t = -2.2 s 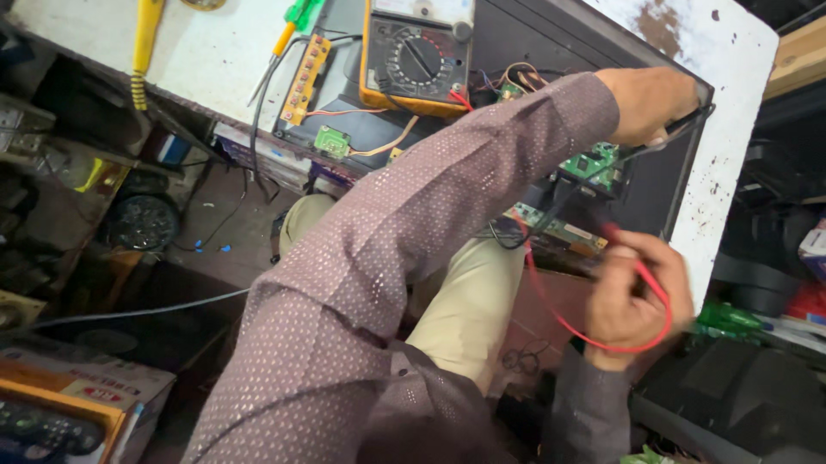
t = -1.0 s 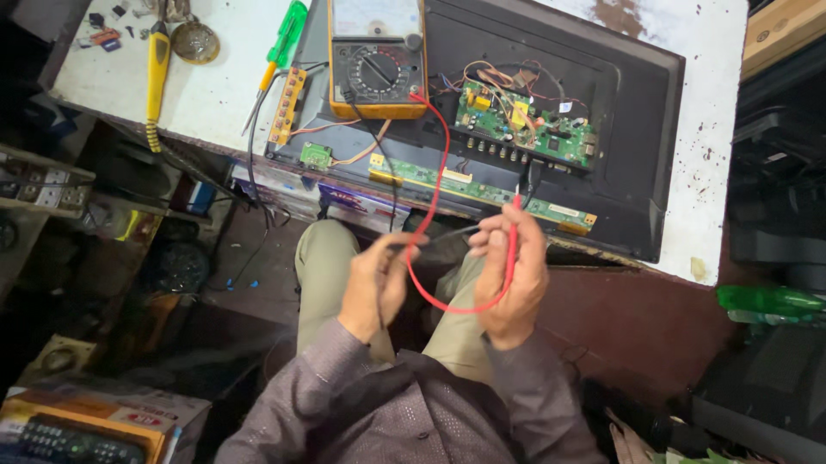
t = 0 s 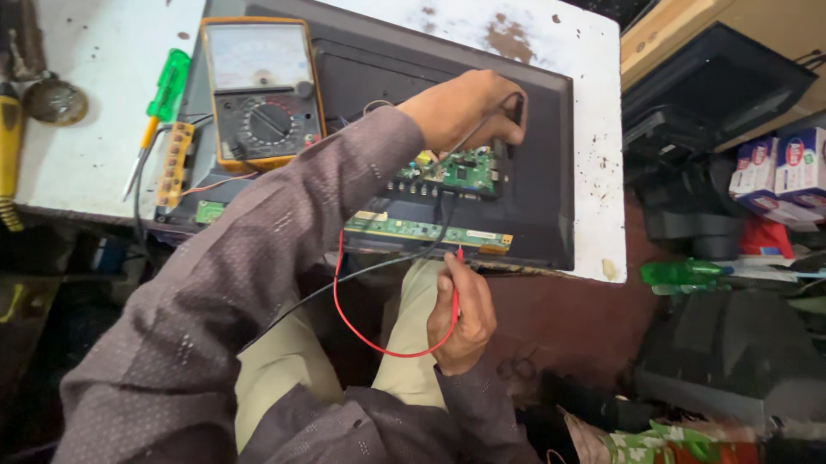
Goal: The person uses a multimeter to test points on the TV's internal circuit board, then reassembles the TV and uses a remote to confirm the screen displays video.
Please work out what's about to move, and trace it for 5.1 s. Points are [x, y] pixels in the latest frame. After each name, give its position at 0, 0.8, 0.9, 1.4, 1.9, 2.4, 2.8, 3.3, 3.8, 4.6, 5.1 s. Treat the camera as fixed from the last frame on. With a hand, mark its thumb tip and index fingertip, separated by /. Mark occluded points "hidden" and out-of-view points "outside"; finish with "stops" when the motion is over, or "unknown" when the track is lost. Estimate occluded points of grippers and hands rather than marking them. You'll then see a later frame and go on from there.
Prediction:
red test probe with lead: [457, 286] [477, 282] [476, 281] [481, 270] [471, 239] [439, 216] [426, 214] [424, 214] [416, 217] [432, 230] [431, 230]
black test probe with lead: [515, 119] [518, 123] [517, 123] [518, 126] [536, 127] [540, 125] [544, 122] [545, 121] [534, 129] stops
left hand: [515, 135]/[509, 124] [519, 143]/[513, 135] [523, 136]/[517, 135] [514, 144]/[507, 145] [530, 138]/[536, 121] [533, 135]/[535, 119] [537, 138]/[542, 123] [536, 137]/[538, 124] [527, 138]/[540, 125] [531, 130]/[528, 122] [533, 133]/[530, 120]
right hand: [446, 275]/[450, 255] [466, 269]/[468, 248] [465, 269]/[466, 247] [471, 257]/[473, 233] [456, 232]/[454, 222] [415, 219]/[414, 223] [418, 221]/[425, 230] [421, 222]/[417, 225] [412, 225]/[405, 216] [417, 226]/[415, 222] [416, 228]/[412, 223]

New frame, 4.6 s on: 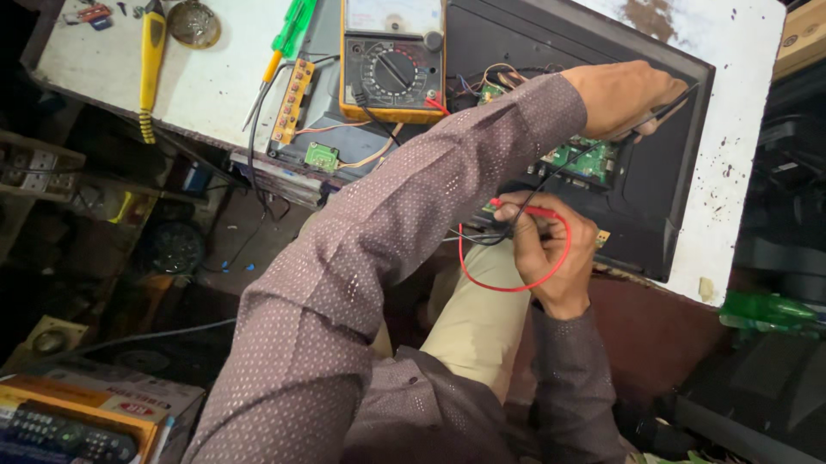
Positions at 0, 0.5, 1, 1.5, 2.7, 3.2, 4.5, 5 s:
black test probe with lead: [658, 112] [660, 111] [658, 113] [645, 118] [643, 114] stops
left hand: [653, 118]/[650, 109] [654, 122]/[654, 107] [653, 123]/[649, 115] [642, 133]/[659, 109] [643, 131]/[640, 117] [644, 128]/[638, 116] stops

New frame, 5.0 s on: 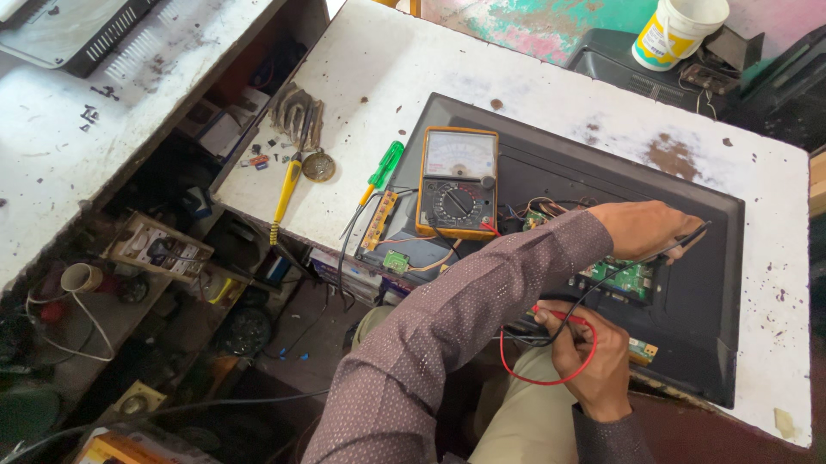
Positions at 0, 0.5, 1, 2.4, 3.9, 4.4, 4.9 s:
red test probe with lead: [561, 316] [561, 316] [561, 315] [592, 406] [626, 421] [623, 420] [619, 419]
black test probe with lead: [681, 241] [681, 241] [681, 240] [684, 240] [646, 240] [638, 246] [634, 242]
left hand: [685, 252]/[681, 239] [685, 252]/[681, 242] [685, 252]/[683, 240] [683, 255]/[680, 238] [631, 255]/[633, 245] [635, 259]/[636, 250] [625, 252]/[635, 248]
right hand: [547, 313]/[545, 301] [544, 314]/[546, 301] [545, 313]/[545, 300] [578, 384]/[586, 379] [620, 389]/[631, 393] [615, 387]/[626, 394] [610, 385]/[622, 392]

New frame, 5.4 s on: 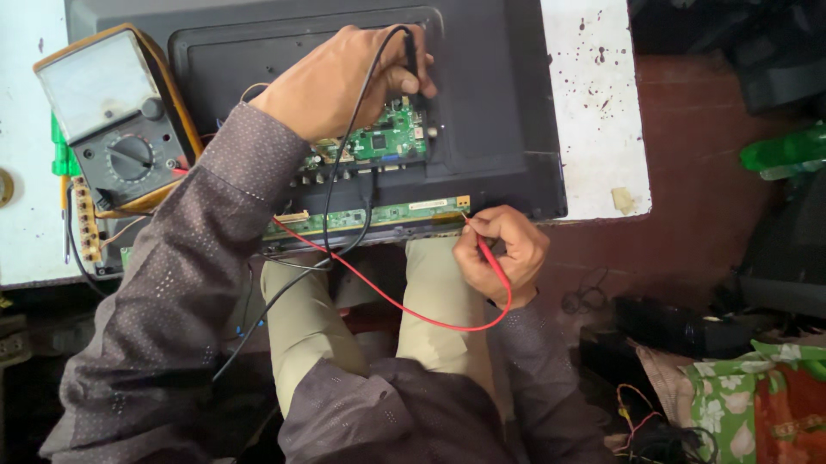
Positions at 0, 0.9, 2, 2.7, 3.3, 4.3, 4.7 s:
red test probe with lead: [487, 253] [490, 250] [518, 216] [522, 218] [524, 218] [506, 239] [510, 249]
black test probe with lead: [412, 59] [419, 58] [438, 44] [443, 45] [446, 45] [438, 45] [424, 52]
left hand: [412, 82]/[413, 72] [427, 80]/[420, 69] [446, 67]/[442, 46] [447, 71]/[445, 52] [448, 72]/[448, 49] [410, 79]/[438, 59] [428, 75]/[423, 70]
right hand: [470, 223]/[481, 229] [473, 220]/[481, 227] [510, 180]/[500, 187] [515, 178]/[502, 181] [518, 180]/[508, 184] [491, 213]/[498, 211] [490, 219]/[499, 226]

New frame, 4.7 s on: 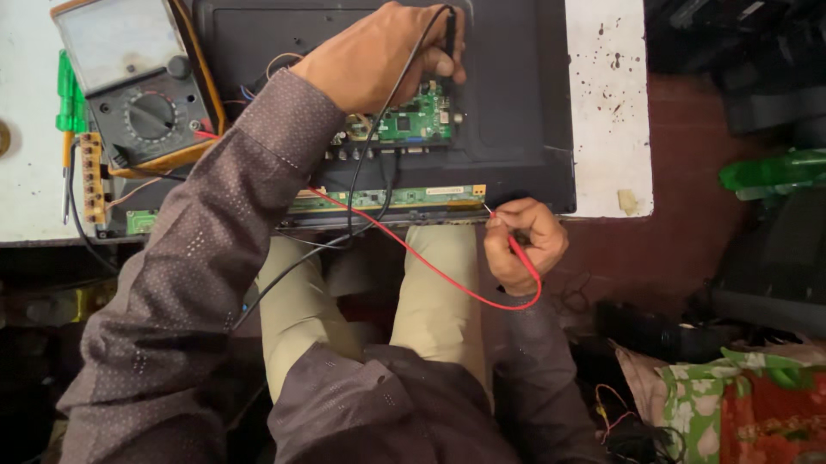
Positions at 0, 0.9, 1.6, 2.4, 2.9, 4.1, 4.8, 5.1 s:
red test probe with lead: [515, 246] [505, 247] [505, 241] [517, 224] [519, 225] [468, 271] [456, 271] [454, 268]
black test probe with lead: [449, 39] [443, 39] [445, 39] [458, 31] [460, 33] [459, 29] [473, 26] [483, 22]
left hand: [451, 63]/[446, 58] [448, 60]/[445, 49] [448, 65]/[446, 53] [471, 56]/[463, 44] [460, 62]/[460, 41] [463, 61]/[459, 49] [467, 59]/[470, 47] [480, 58]/[472, 47]
right hand: [496, 215]/[505, 223] [490, 215]/[502, 220] [490, 211]/[500, 215] [497, 205]/[494, 203] [507, 200]/[511, 197] [454, 243]/[460, 234] [442, 247]/[447, 236] [440, 243]/[445, 234]

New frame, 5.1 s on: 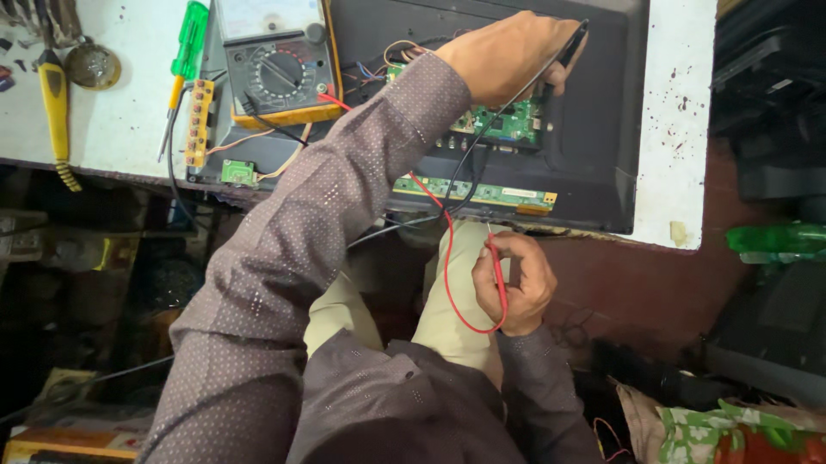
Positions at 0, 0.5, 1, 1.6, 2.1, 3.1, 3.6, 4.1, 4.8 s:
yellow analog multimeter: [277, 41] [277, 41] [277, 41] [277, 41] [277, 41] [291, 19] [654, 227] [732, 300] [681, 140]
red test probe with lead: [498, 275] [495, 270] [508, 274] [535, 249] [465, 248] [515, 214] [641, 286] [791, 371] [731, 161]
black test probe with lead: [567, 50] [568, 52] [460, 201] [328, 218] [396, 226] [487, 201] hidden hidden hidden
left hand: [556, 82]/[551, 71] [549, 73]/[561, 63] [443, 212]/[489, 176] [335, 226]/[337, 211] [375, 238]/[396, 208] [347, 22]/outside [654, 301]/[595, 144] [646, 340]/[663, 300] [364, 251]/[339, 217]
right hand: [487, 249]/[496, 241] [487, 247]/[498, 238] [495, 251]/[506, 235] [520, 228]/[539, 214] [423, 261]/[433, 212] [496, 209]/[493, 193] [652, 261]/[653, 220] [767, 323]/[755, 299] [712, 155]/[724, 145]

